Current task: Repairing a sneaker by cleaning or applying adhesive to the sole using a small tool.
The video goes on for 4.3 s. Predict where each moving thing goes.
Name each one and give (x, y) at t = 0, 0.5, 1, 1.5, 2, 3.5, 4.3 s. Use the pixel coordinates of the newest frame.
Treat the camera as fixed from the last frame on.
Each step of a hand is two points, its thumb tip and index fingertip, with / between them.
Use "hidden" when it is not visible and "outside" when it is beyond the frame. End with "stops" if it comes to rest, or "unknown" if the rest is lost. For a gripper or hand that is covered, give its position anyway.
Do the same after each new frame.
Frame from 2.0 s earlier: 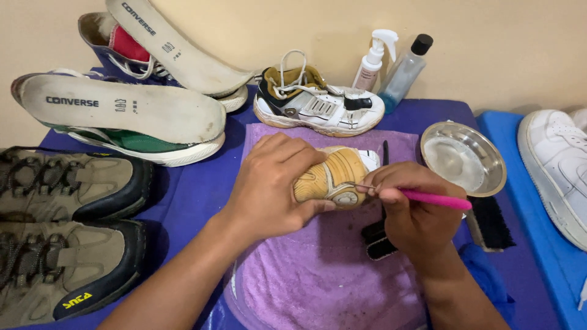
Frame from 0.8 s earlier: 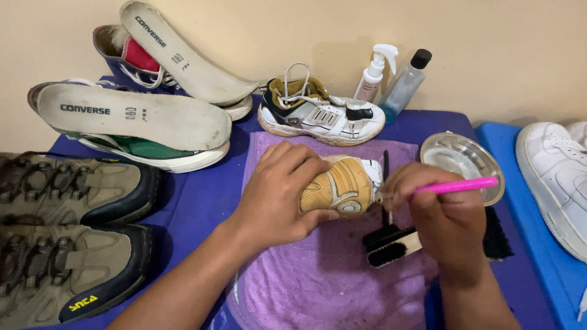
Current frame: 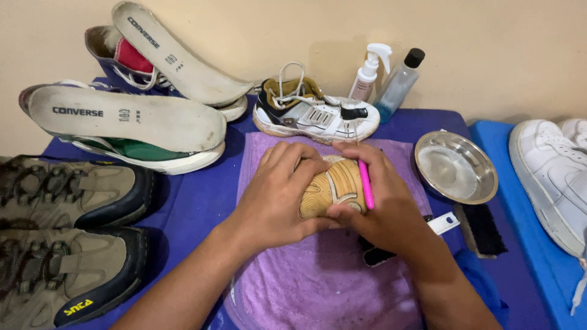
pink-handled pick tool: (364, 179) (362, 182) (355, 186) (358, 187) (406, 199) (353, 258) (357, 247)
white gum-soled sneaker, loose lace: (330, 188) (329, 188) (324, 187) (327, 188) (327, 182) (325, 176) (325, 176)
left hand: (344, 224)/(330, 166) (339, 216)/(328, 159) (330, 209)/(325, 164) (321, 201)/(326, 169) (326, 195)/(318, 166) (329, 196)/(313, 165) (327, 196)/(314, 163)
right hand: (327, 211)/(343, 152) (323, 209)/(340, 159) (312, 209)/(340, 165) (311, 209)/(339, 167) (366, 188)/(356, 189) (331, 212)/(323, 206) (335, 211)/(330, 205)

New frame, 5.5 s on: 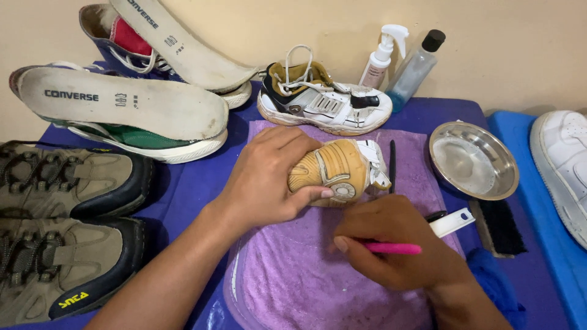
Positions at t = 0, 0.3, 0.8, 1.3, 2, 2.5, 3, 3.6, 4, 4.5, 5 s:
pink-handled pick tool: (385, 248) (356, 256) (413, 217) (459, 192) (440, 196) (399, 179) (393, 181) (381, 193) (426, 201) (465, 156) (577, 189)
white gum-soled sneaker, loose lace: (334, 171) (337, 172) (337, 173) (336, 174) (335, 183) (321, 189) (323, 155) (335, 149) (337, 157) (395, 178) (513, 189)
left hand: (335, 192)/(321, 153) (336, 193)/(321, 153) (336, 195)/(321, 152) (336, 195)/(321, 153) (339, 198)/(322, 151) (310, 164)/(315, 145) (248, 140)/(282, 99) (319, 172)/(283, 113) (333, 181)/(306, 110) (345, 142)/(339, 117) (309, 106)/(329, 72)
right hand: (334, 242)/(343, 253) (334, 273)/(333, 275) (377, 236)/(361, 255) (432, 176)/(407, 202) (425, 160)/(400, 156) (370, 170)/(360, 140) (361, 164)/(370, 147) (341, 188)/(360, 165) (394, 168)/(384, 161) (428, 135)/(445, 120) (558, 140)/(566, 124)

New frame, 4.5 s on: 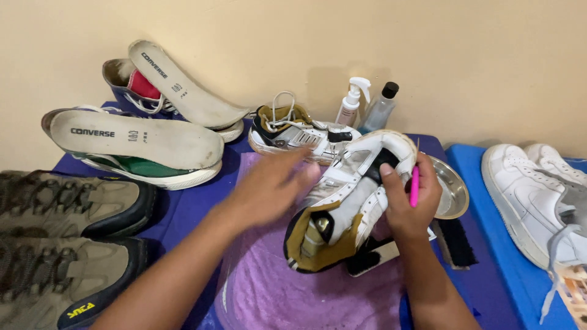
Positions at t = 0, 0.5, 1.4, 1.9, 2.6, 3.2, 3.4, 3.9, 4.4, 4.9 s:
pink-handled pick tool: (415, 182) (499, 206) (431, 175) (368, 150) (373, 177) (369, 192) (368, 193) (370, 204) (371, 223) (372, 222)
white gum-soled sneaker, loose lace: (349, 197) (428, 203) (368, 163) (375, 130) (304, 138) stops
white gum-soled sneaker, laced: (301, 135) (310, 140) (291, 62) (300, 177) (316, 178) (316, 176) (326, 179) (324, 187) (324, 198) (339, 205)
left hand: (317, 171)/(314, 151) (292, 140)/(308, 113) (259, 88)/(253, 52) (246, 204)/(264, 155) (300, 202)/(305, 171) (327, 214)/(304, 132) (317, 216)/(348, 132) (332, 217)/(334, 137) (323, 232)/(325, 167) (342, 222)/(342, 174)
right hand: (385, 164)/(398, 153) (480, 168)/(485, 156) (415, 152)/(433, 163) (365, 145)/(367, 153) (362, 159)/(358, 140) (347, 179)/(361, 149) (348, 181)/(359, 152) (345, 195)/(349, 167) (339, 227)/(362, 174) (326, 239)/(350, 172)

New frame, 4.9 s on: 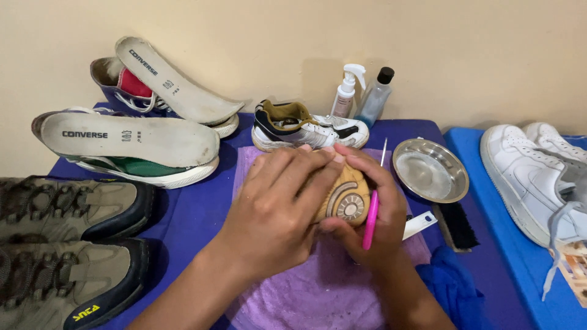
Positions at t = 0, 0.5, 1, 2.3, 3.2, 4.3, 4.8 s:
pink-handled pick tool: (373, 209) (358, 198) (353, 196) (349, 219) (343, 206) (341, 200) (334, 199)
white gum-soled sneaker, laced: (339, 192) (338, 173) (327, 176) (312, 184) (305, 172) (299, 172) (274, 157)
left hand: (343, 210)/(341, 162) (329, 185)/(350, 147) (322, 199)/(328, 146) (301, 204)/(317, 165) (314, 199)/(310, 142) (309, 201)/(305, 143) (283, 180)/(271, 119)
right hand: (328, 227)/(349, 159) (325, 193)/(355, 147) (310, 204)/(339, 147) (305, 218)/(324, 166) (301, 217)/(325, 154) (298, 205)/(318, 151) (305, 189)/(319, 157)

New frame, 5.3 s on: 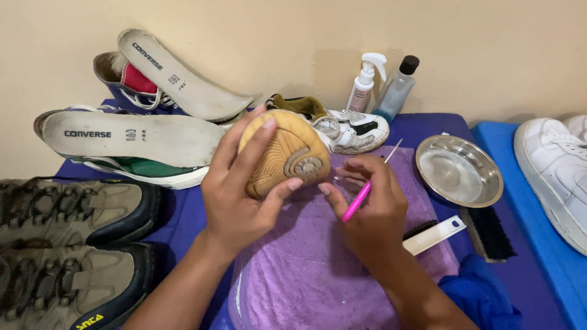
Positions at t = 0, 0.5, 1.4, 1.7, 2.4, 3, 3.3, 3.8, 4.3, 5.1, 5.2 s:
pink-handled pick tool: (362, 193) (360, 201) (391, 187) (420, 172) (408, 174) (384, 184) (385, 185) (391, 186) (393, 187) (400, 184) (403, 184)
white gum-soled sneaker, laced: (286, 154) (281, 167) (339, 172) (351, 178) (345, 188) (333, 197) (333, 202) (333, 203) (335, 204) (340, 206) (340, 207)
left hand: (298, 174)/(271, 124) (274, 167)/(226, 109) (331, 214)/(310, 136) (340, 227)/(326, 148) (340, 241)/(325, 141) (328, 233)/(311, 151) (328, 231)/(310, 157) (326, 231)/(309, 167) (329, 233)/(311, 167) (338, 225)/(314, 172) (338, 224)/(316, 176)
right hand: (323, 185)/(351, 163) (311, 226)/(353, 143) (347, 208)/(386, 133) (381, 203)/(405, 128) (361, 197)/(393, 145) (345, 237)/(362, 144) (343, 231)/(360, 151) (346, 229)/(364, 157) (349, 230)/(366, 158) (352, 223)/(365, 160) (353, 225)/(366, 163)

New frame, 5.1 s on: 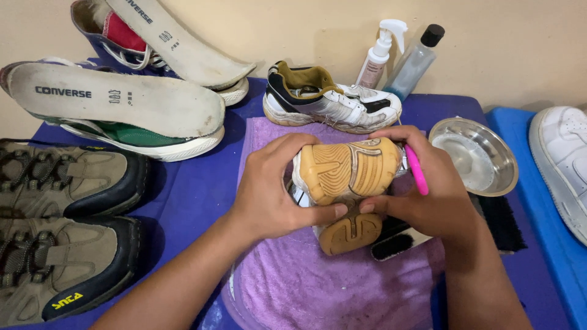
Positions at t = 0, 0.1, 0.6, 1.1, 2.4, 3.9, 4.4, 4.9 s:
pink-handled pick tool: (415, 167) (417, 167) (500, 186) (479, 192) (442, 197) (456, 175) (464, 186) (464, 170)
white gum-soled sneaker, laced: (347, 188) (347, 188) (349, 187) (348, 186) (351, 186) (348, 186) (345, 184) (329, 173)
left hand: (345, 208)/(321, 149) (346, 207)/(323, 153) (348, 205)/(326, 155) (351, 206)/(325, 153) (352, 206)/(327, 150) (346, 204)/(327, 143) (343, 202)/(326, 138) (324, 179)/(304, 123)
right hand: (358, 207)/(376, 138) (359, 209)/(378, 142) (495, 153)/(469, 105) (407, 182)/(390, 174) (389, 170)/(389, 179) (392, 162)/(403, 167) (398, 166)/(413, 167) (421, 147)/(415, 151)

